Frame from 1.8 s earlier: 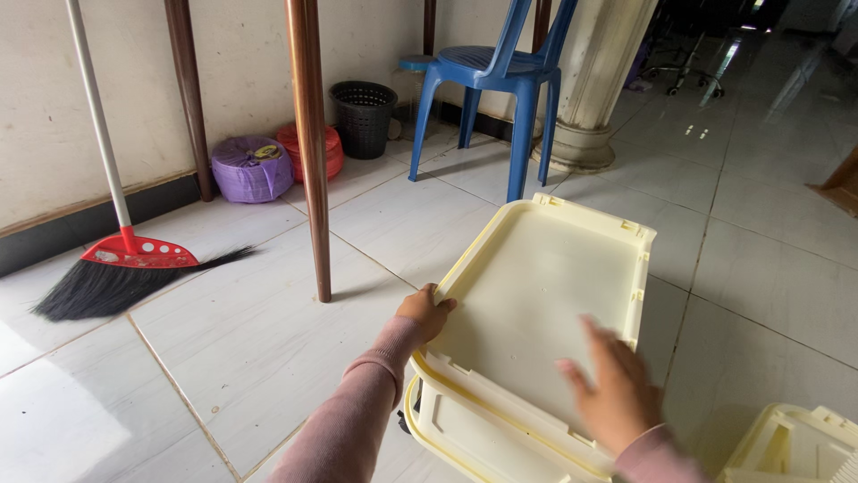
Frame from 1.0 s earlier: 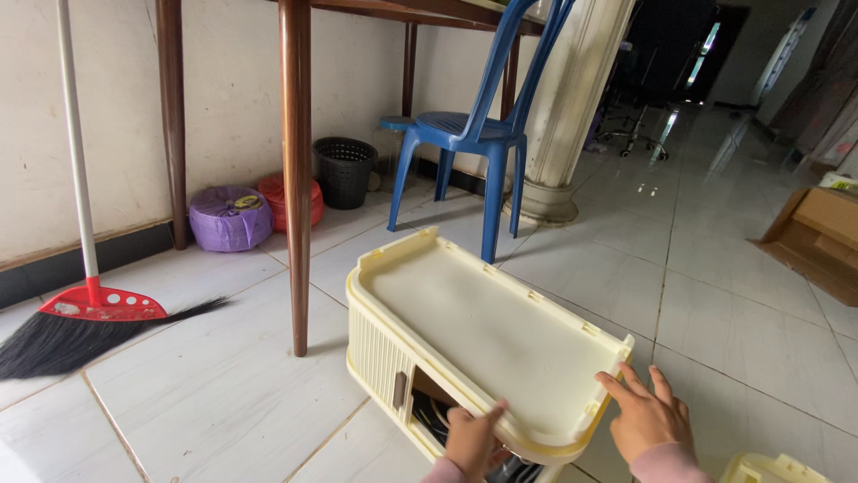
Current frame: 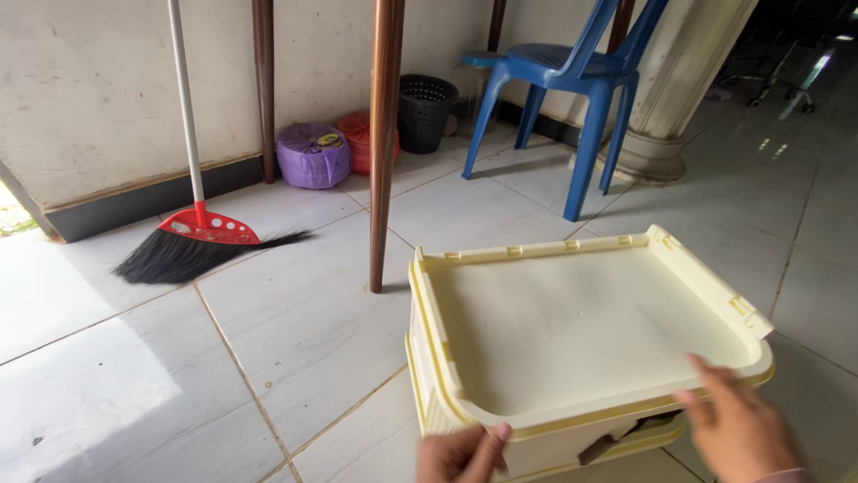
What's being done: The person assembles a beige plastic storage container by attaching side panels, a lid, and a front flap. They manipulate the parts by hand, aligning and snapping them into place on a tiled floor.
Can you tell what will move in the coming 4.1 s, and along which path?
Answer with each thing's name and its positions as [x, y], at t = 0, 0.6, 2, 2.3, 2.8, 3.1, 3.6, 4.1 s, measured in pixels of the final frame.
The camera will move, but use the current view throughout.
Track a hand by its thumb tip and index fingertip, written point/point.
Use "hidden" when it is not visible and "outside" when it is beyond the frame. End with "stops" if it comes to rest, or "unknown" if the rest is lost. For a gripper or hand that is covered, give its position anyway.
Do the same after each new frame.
beige wheeled plastic storage container: [576, 352] [563, 329] [574, 311] [574, 297] [577, 296] [591, 292] [598, 292] [601, 293]
ribbed beige sliding door panel with brown handle: [530, 456] [522, 437] [514, 405] [536, 392] [570, 395] [570, 382] [584, 384] [584, 388]
left hand: [502, 429]/[495, 465] [455, 293]/[447, 287] [496, 280]/[465, 284] [521, 315]/[495, 286] [552, 332]/[535, 324] [573, 328]/[554, 322] [597, 335]/[577, 333] [603, 338]/[585, 324]
right hand: [685, 391]/[696, 356] [658, 405]/[677, 374] [567, 400]/[591, 363] [606, 388]/[635, 360] [666, 397]/[661, 346] [643, 423]/[667, 371] [665, 384]/[671, 384] [676, 389]/[671, 377]

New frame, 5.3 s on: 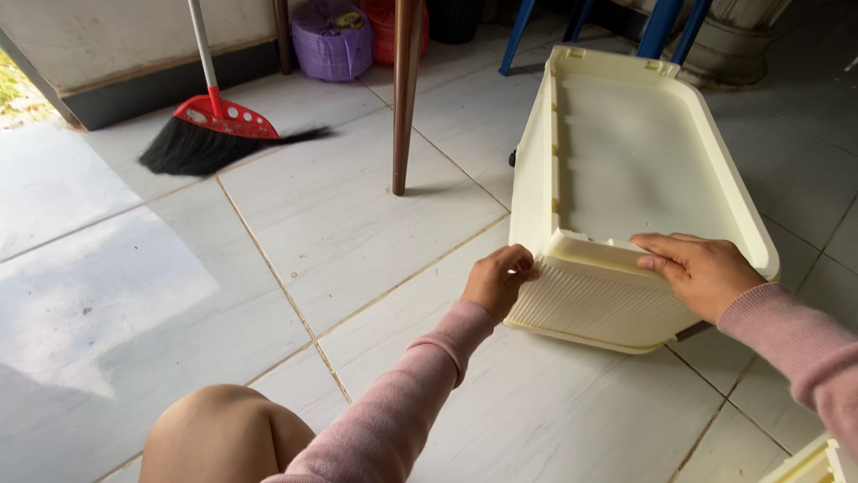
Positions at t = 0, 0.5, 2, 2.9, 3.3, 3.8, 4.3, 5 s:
beige wheeled plastic storage container: [627, 201] [636, 206] [661, 218] [665, 221] [665, 221] [669, 218] [659, 219] [660, 222]
ribbed beige sliding door panel with brown handle: [593, 303] [597, 307] [587, 321] [583, 327] [569, 326] [565, 318] [546, 304] [507, 293]
left hand: [535, 273]/[527, 268] [547, 290]/[540, 271] [538, 284]/[541, 258] [561, 304]/[547, 279] [607, 322]/[590, 300] [568, 294]/[553, 288] [592, 307]/[582, 288] [573, 312]/[567, 276]
right hand: [641, 262]/[633, 247] [649, 269]/[644, 252] [610, 288]/[627, 294] [622, 290]/[624, 286] [625, 286]/[625, 279] [635, 281]/[627, 278] [629, 283]/[626, 277] [622, 280]/[620, 274]

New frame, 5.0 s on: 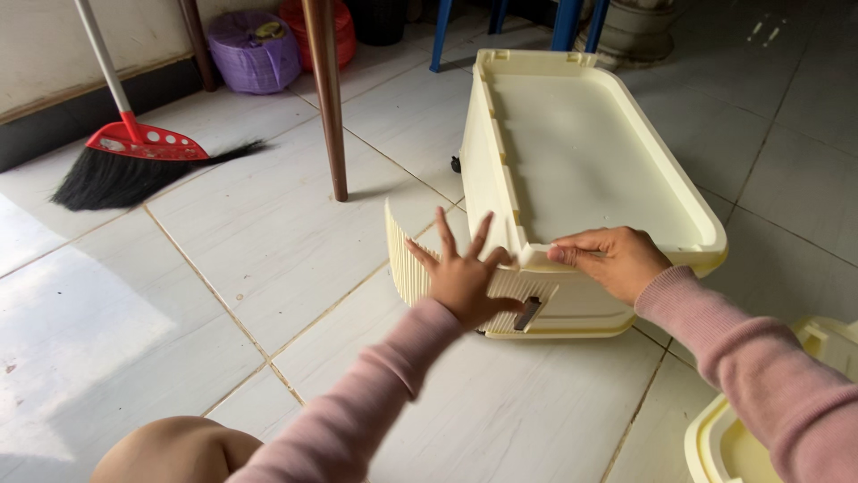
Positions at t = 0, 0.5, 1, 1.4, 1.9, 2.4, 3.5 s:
beige wheeled plastic storage container: [581, 199] [582, 198] [589, 194] [586, 199] [590, 199] [622, 189] [622, 189]
ribbed beige sliding door panel with brown handle: [449, 282] [457, 282] [449, 278] [374, 242] [403, 192] [476, 123] outside
left hand: [512, 292]/[504, 259] [502, 279]/[503, 273] [492, 270]/[498, 263] [412, 235]/[415, 234] [476, 205]/[487, 199] [608, 172]/[611, 170] outside
right hand: [551, 257]/[550, 251] [549, 257]/[551, 253] [547, 258]/[549, 252] [551, 257]/[551, 250] [551, 263]/[556, 251] [578, 266]/[575, 237] outside

